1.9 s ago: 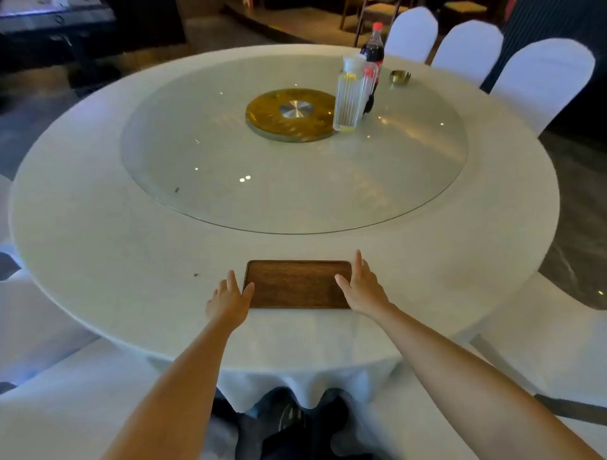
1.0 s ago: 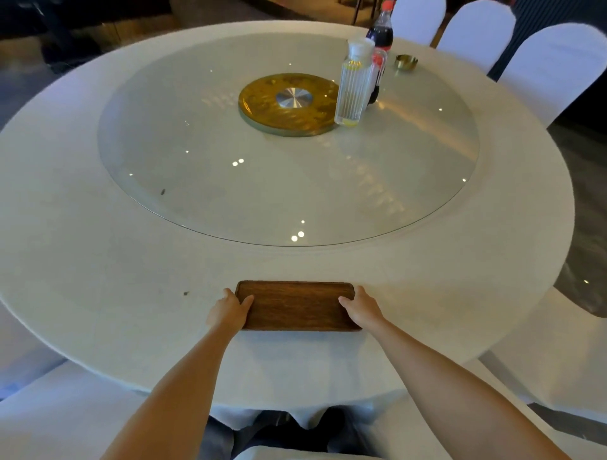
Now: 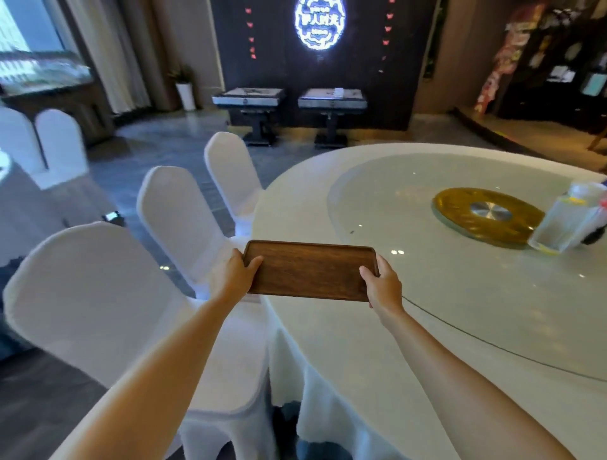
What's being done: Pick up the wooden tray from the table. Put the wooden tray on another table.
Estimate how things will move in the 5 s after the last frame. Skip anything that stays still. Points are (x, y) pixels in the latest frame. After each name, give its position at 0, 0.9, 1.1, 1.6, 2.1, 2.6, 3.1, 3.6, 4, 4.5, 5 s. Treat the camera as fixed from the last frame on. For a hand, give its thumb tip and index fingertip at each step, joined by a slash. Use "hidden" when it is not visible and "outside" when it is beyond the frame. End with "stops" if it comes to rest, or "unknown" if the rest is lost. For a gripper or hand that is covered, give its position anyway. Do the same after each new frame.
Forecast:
dark wooden tray: (311, 271) outside outside outside outside outside (10, 148) (5, 143) outside outside outside
left hand: (258, 254)/(244, 265) outside outside outside outside outside outside outside outside outside outside
right hand: (364, 266)/(374, 253) outside outside outside outside outside/(11, 165) (36, 142)/(44, 140) (27, 136)/(29, 135) outside outside outside

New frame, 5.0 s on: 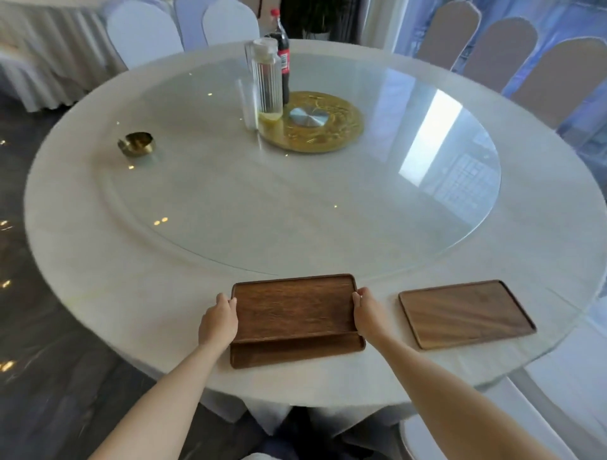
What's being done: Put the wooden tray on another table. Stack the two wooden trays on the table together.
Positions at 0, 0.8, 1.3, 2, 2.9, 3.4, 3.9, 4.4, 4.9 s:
dark wooden tray: (295, 308) (295, 325) (294, 327) (308, 336) (308, 336) (308, 336) (308, 336) hidden hidden
light brown wooden tray: (466, 314) (466, 314) (466, 314) (466, 314) (459, 302) (369, 284) (300, 321) (296, 324) (293, 325)
left hand: (231, 296)/(225, 308) (232, 317)/(228, 325) (231, 318)/(228, 328) (366, 278)/(360, 284) (407, 299)/(390, 301) (308, 279)/(294, 274) (231, 314)/(227, 314) (230, 315)/(226, 316) (253, 317)/(232, 316)
right hand: (356, 291)/(351, 301) (359, 311)/(360, 312) (360, 311)/(360, 310) (464, 275)/(465, 272) (515, 289)/(516, 299) (427, 264)/(421, 266) (362, 300)/(359, 302) (354, 305)/(359, 308) (343, 307)/(354, 304)

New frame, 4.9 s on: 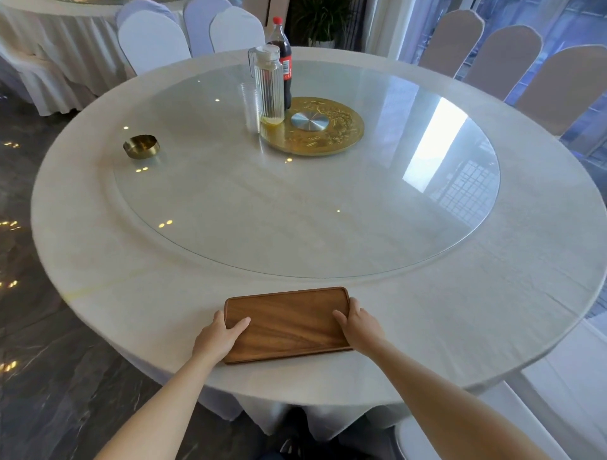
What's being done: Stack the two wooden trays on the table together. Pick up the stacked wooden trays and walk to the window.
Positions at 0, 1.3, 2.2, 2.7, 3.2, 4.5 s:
light brown wooden tray: (287, 324) outside hidden hidden hidden hidden
left hand: (248, 316)/(227, 315) outside/(594, 379) unknown
right hand: (337, 307)/(349, 306) outside unknown

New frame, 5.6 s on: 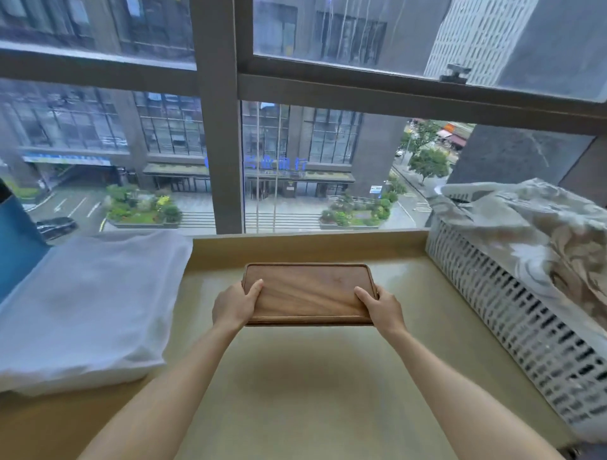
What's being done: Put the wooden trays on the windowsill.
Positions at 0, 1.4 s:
light brown wooden tray: (308, 292) (299, 266)
left hand: (258, 279)/(250, 294) (265, 262)/(259, 271)
right hand: (356, 289)/(358, 290) (335, 259)/(340, 267)

